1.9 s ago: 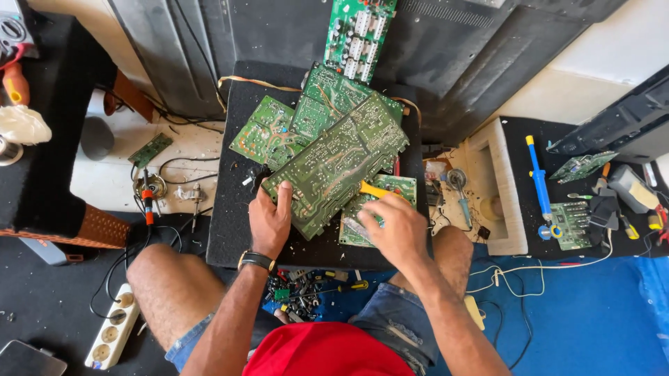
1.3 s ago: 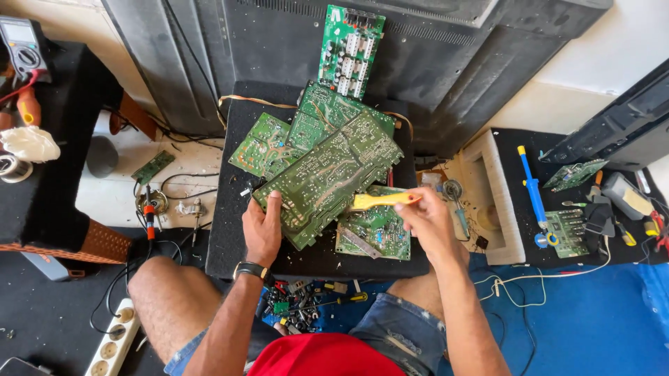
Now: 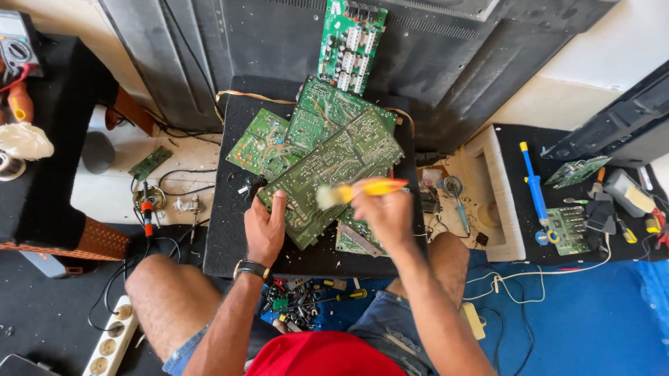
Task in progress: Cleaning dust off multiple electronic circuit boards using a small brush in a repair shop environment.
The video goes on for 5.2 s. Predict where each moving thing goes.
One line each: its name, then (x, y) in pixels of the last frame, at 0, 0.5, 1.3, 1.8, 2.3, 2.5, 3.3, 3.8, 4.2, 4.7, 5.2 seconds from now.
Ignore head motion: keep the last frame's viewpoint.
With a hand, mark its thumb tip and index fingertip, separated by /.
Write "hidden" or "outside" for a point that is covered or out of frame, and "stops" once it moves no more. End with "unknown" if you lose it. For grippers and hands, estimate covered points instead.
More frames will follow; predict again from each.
long olive-green circuit board: (330, 176) (331, 178) (334, 180) (336, 168) (335, 176) (329, 171) (325, 176) (328, 176) (330, 181) (307, 174) (317, 201)
yellow brush with red tip: (362, 190) (365, 186) (391, 189) (348, 211) stops
left hand: (282, 192)/(279, 205) (283, 193)/(279, 204) (286, 192)/(281, 205) (278, 189)/(275, 192) (277, 191)/(276, 209) (274, 189)/(273, 208) (270, 193)/(266, 215) (272, 194)/(271, 213) (272, 199)/(273, 209) (228, 187)/(236, 188) (235, 164)/(230, 164)
right hand: (360, 190)/(357, 187) (365, 183)/(361, 182) (391, 177)/(393, 187) outside outside outside outside outside (223, 359)/(223, 361) (350, 274)/(349, 276) (414, 191)/(436, 139)

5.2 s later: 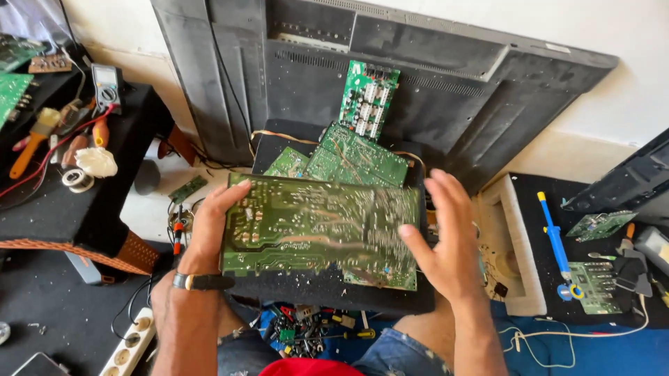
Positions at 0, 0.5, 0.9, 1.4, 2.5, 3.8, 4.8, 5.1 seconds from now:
long olive-green circuit board: (322, 227) (335, 225) (353, 224) (300, 214) (328, 227) (336, 224) stops
flat metal blade: (361, 264) (361, 264) (361, 264) (361, 264) (384, 277) (352, 232) (342, 214) (335, 217)
left hand: (255, 186)/(251, 187) (236, 144)/(271, 159) (317, 220)/(316, 232) (275, 205)/(263, 226) (297, 213)/(285, 231) (287, 230)/(278, 223) (290, 234)/(279, 237) (289, 234)/(278, 234)
right hand: (405, 224)/(427, 180) (341, 239)/(357, 235) (373, 213)/(370, 223) (383, 236)/(380, 238) (397, 288)/(396, 289) (351, 239)/(351, 233) (344, 221)/(340, 217) (340, 223)/(335, 220)

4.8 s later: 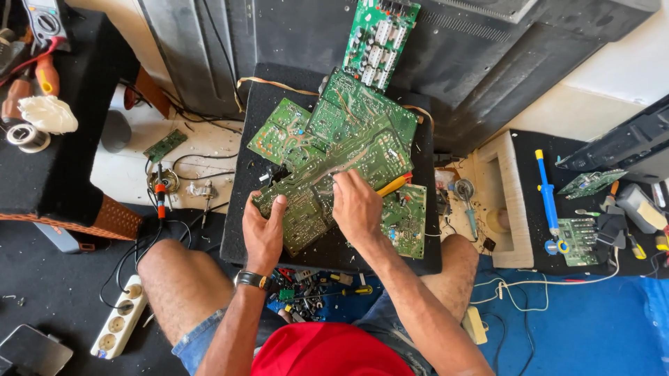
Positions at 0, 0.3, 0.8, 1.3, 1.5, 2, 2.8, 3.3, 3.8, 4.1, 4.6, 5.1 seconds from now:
flat metal blade: (336, 175) (328, 179) (338, 176) (341, 175) (340, 176) (343, 174) (337, 175) (328, 179) (327, 180) (331, 177) (327, 179) (318, 189)
right hand: (339, 184)/(335, 179) (335, 186)/(330, 182) (342, 180)/(338, 178) (341, 181)/(342, 178) (343, 182)/(340, 180) (343, 181)/(343, 180) (341, 182)/(337, 181) (333, 188)/(331, 185) (334, 185)/(330, 184) (336, 186)/(334, 182) (334, 185)/(329, 185) (328, 189)/(323, 188)

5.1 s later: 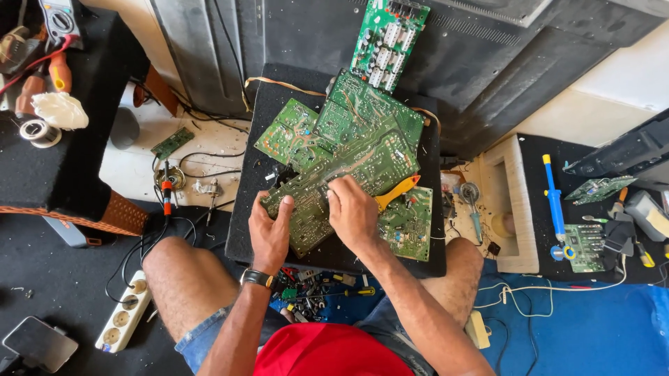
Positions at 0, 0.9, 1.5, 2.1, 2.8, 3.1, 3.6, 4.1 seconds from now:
yellow brush with red tip: (394, 192) (394, 192) (394, 192) (394, 192) (386, 201) (341, 207) (351, 196) (374, 186)
flat metal blade: (326, 189) (329, 188) (328, 187) (388, 210) (387, 247) stops
right hand: (334, 191)/(329, 189) (335, 193)/(330, 191) (338, 187)/(334, 192) (381, 220)/(384, 211) (391, 198)/(390, 193) (346, 207)/(339, 205) (354, 198)/(348, 195) (371, 193)/(371, 187)

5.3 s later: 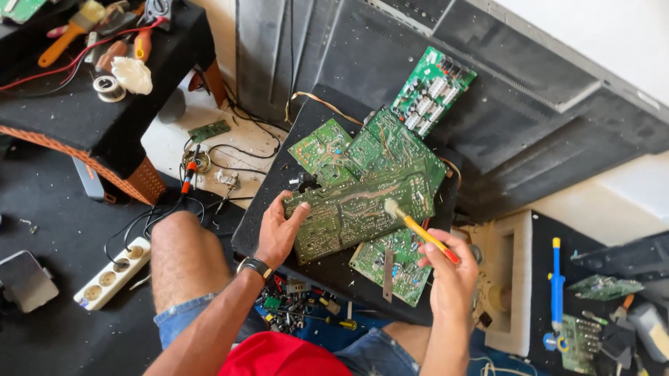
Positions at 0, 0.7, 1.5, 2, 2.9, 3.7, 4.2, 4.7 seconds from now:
yellow brush with red tip: (422, 231) (424, 244) (406, 247) stops
flat metal blade: (388, 275) (388, 275) (388, 275) (388, 263) (383, 261) (381, 264) (384, 266) (388, 265)
left hand: (305, 206)/(293, 194) (296, 197)/(287, 186) (297, 195)/(284, 186) (298, 195)/(285, 185) (299, 199)/(289, 188) stops
right hand: (430, 249)/(433, 234) (441, 250)/(455, 242) (398, 267)/(404, 261) (384, 270)/(395, 267) (385, 271)/(393, 261) (382, 272)/(393, 257) (370, 284)/(389, 257) (386, 287)/(405, 251)

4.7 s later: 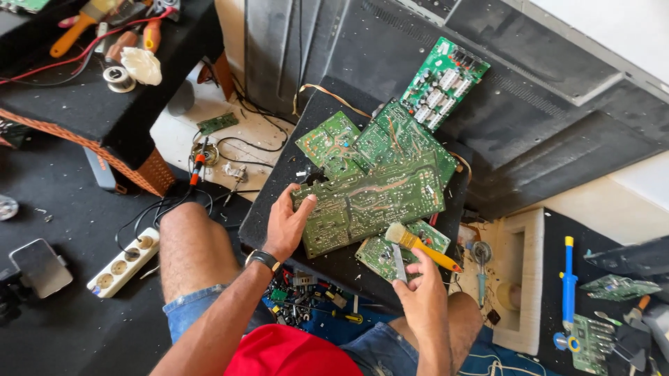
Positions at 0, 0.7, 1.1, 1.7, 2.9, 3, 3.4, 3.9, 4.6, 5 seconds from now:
flat metal blade: (399, 263) (407, 232) (395, 231) (380, 240) stops
left hand: (312, 198)/(301, 188) (298, 197)/(290, 185) (297, 197)/(285, 185) (303, 201)/(293, 192) stops
right hand: (396, 286)/(416, 250) (404, 250)/(404, 250) (393, 248)/(389, 234) (381, 255)/(379, 239) (383, 252)/(385, 233) stops

